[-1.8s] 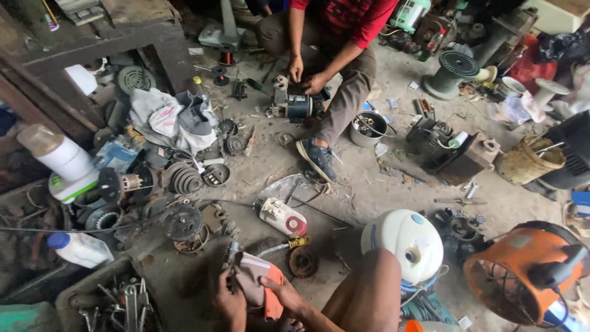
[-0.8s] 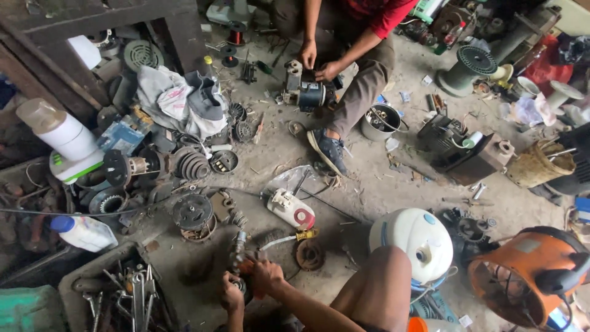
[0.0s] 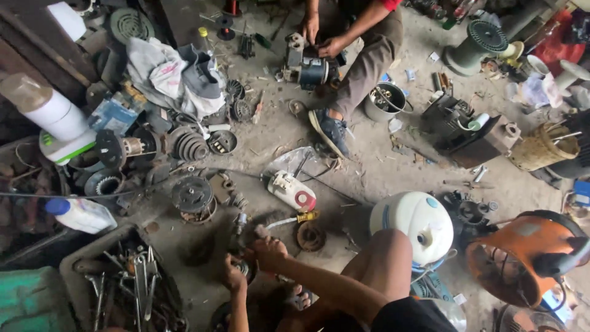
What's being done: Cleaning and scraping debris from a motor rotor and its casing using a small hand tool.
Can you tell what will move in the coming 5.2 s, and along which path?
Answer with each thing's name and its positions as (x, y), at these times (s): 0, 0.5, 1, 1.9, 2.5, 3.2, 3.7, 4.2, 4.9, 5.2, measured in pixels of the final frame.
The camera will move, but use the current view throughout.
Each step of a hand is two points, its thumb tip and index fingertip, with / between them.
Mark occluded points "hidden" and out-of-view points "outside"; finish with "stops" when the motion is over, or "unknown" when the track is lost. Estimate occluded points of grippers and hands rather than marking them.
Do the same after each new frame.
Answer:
metal motor rotor with pump casing: (241, 258) (240, 257) (243, 254) (244, 262) (231, 257) (233, 258) (231, 263) (230, 253) stops
orange and gray work glove: (257, 254) (237, 234) (279, 272) (321, 257) (337, 247) (318, 245) (314, 253) (314, 240) stops
left hand: (232, 263)/(229, 257) (240, 253)/(241, 255) (233, 261)/(231, 255) (241, 253)/(241, 261) (275, 250)/(248, 242) (270, 257)/(265, 263) (271, 246)/(249, 235) (242, 249)/(232, 243) (241, 264)/(216, 265) (237, 268)/(223, 266)
right hand: (257, 260)/(256, 257) (236, 250)/(242, 229) (280, 265)/(281, 263) (316, 246)/(311, 249) (338, 243)/(329, 239) (313, 254)/(313, 247) (323, 237)/(318, 245) (305, 232)/(301, 212) (297, 226)/(294, 211) (300, 231)/(294, 212)

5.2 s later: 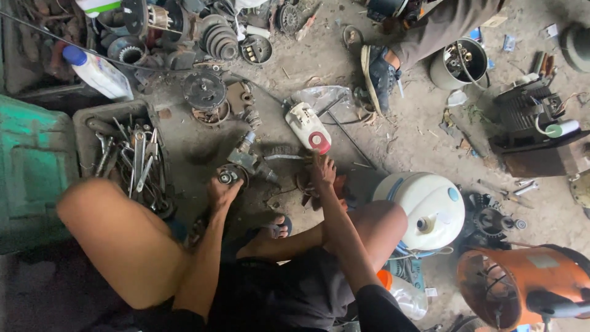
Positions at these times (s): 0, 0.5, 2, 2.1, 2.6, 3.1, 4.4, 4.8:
metal motor rotor with pump casing: (236, 168) (246, 183) (219, 174) (222, 174) (230, 164) (228, 159) (224, 164) (219, 165)
wire brush with yellow handle: (297, 157) (303, 160) (264, 161) (271, 165) (276, 175) (264, 157) (266, 175) (263, 160)
left hand: (240, 183)/(229, 176) (248, 194)/(238, 183) (217, 163)/(202, 155) (222, 163)/(207, 152) (232, 150)/(216, 138) (248, 161)/(248, 158) (241, 167)/(242, 162) (243, 167)/(246, 165)
right hand: (315, 172)/(317, 152) (318, 171)/(319, 150) (269, 166)/(279, 167) (276, 172)/(285, 172) (281, 191)/(285, 187) (270, 179)/(273, 170) (274, 191)/(278, 187) (269, 181)/(274, 176)

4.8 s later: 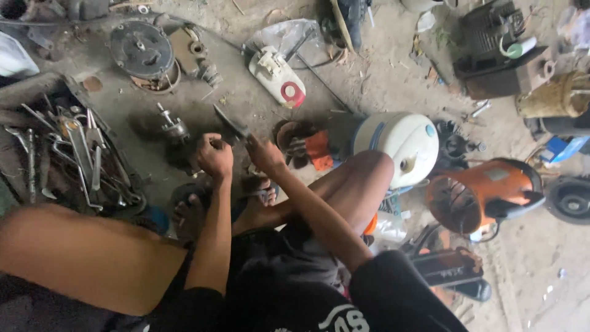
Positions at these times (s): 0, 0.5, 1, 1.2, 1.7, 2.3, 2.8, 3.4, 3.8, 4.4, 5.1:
wire brush with yellow handle: (241, 133) (236, 132) (225, 136) (248, 145) (233, 136) (248, 146) (242, 139) (251, 148) (229, 138) (236, 130) (252, 149)
left hand: (216, 144)/(219, 141) (216, 143)/(222, 143) (221, 147)/(225, 149) (220, 146)/(223, 146) (214, 145)/(221, 147) (217, 148)/(221, 150) (217, 147)/(224, 150) (219, 146)/(225, 157) stops
right hand: (248, 153)/(252, 144) (247, 148)/(249, 138) (238, 146)/(243, 138) (252, 158)/(252, 148) (243, 149)/(244, 141) (253, 157)/(257, 150) (250, 158)/(254, 157) (253, 158)/(254, 150) (242, 151)/(251, 151) (247, 146)/(249, 138) (256, 165)/(258, 154)

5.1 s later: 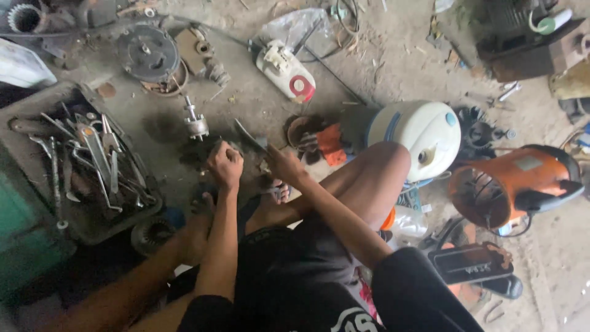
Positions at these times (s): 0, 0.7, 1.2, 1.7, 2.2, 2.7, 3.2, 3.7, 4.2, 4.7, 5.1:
wire brush with yellow handle: (260, 146) (259, 146) (261, 143) (266, 152) (266, 149) (262, 149) (256, 143) (247, 134) (243, 128) (237, 122) (257, 143)
right hand: (264, 161)/(266, 150) (265, 148)/(270, 157) (270, 157)/(272, 148) (272, 163)/(273, 158) (268, 160)/(275, 156) (267, 159)/(268, 145) (264, 157)/(266, 145) (257, 150)/(255, 139) (253, 147)/(254, 135) (249, 141)/(253, 134) (263, 157)/(265, 148)

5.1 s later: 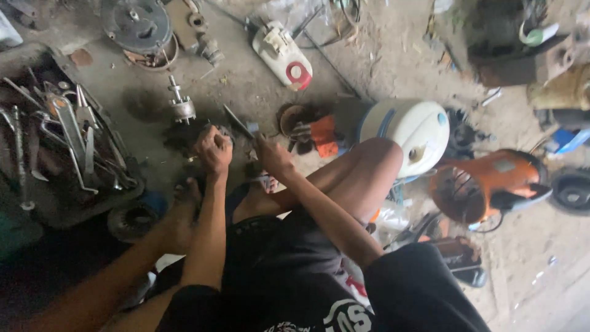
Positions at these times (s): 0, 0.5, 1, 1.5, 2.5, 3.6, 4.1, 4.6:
metal motor rotor with pump casing: (190, 132) (190, 134) (188, 134) (188, 137) (190, 147) (188, 149) (179, 145) (179, 141)
wire brush with yellow handle: (249, 135) (253, 140) (252, 139) (241, 130) (240, 131) (243, 128) (239, 126) (236, 133)
left hand: (214, 132)/(220, 142) (217, 134)/(220, 140) (216, 137)/(220, 143) (218, 134)/(220, 144) (215, 140)/(217, 143) (220, 143)/(221, 149) (215, 144)/(216, 151) (208, 139)/(207, 148)
right hand: (255, 150)/(257, 140) (260, 154)/(257, 140) (259, 149)/(260, 137) (247, 139)/(253, 136) (250, 139)/(255, 136) (251, 141)/(255, 134) (246, 141)/(250, 134) (242, 142)/(246, 137)

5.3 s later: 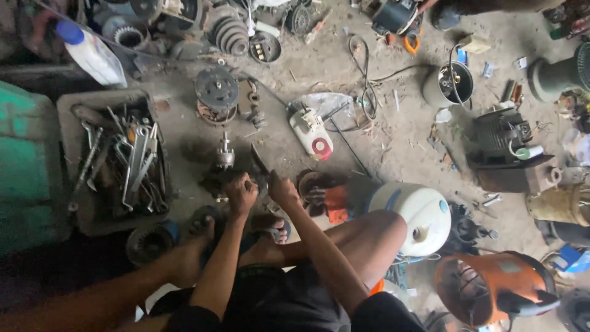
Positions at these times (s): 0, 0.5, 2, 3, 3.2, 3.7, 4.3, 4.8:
metal motor rotor with pump casing: (226, 178) (226, 177) (228, 177) (230, 180) (231, 179) (234, 177) (236, 181) (243, 183)
wire brush with yellow handle: (267, 172) (265, 169) (279, 193) (271, 185) (280, 192) (284, 191) (314, 171) (314, 171)
left hand: (245, 179)/(246, 185) (250, 180)/(249, 188) (247, 181)/(248, 188) (253, 182)/(251, 190) (251, 183)/(252, 190) (252, 184)/(254, 190) (258, 184)/(260, 188) (261, 184)/(238, 173)
right hand: (272, 181)/(275, 173) (270, 182)/(272, 177) (282, 203)/(284, 192) (278, 198)/(277, 188) (281, 204)/(285, 196) (287, 200)/(288, 194) (319, 186)/(321, 174) (326, 193)/(334, 193)

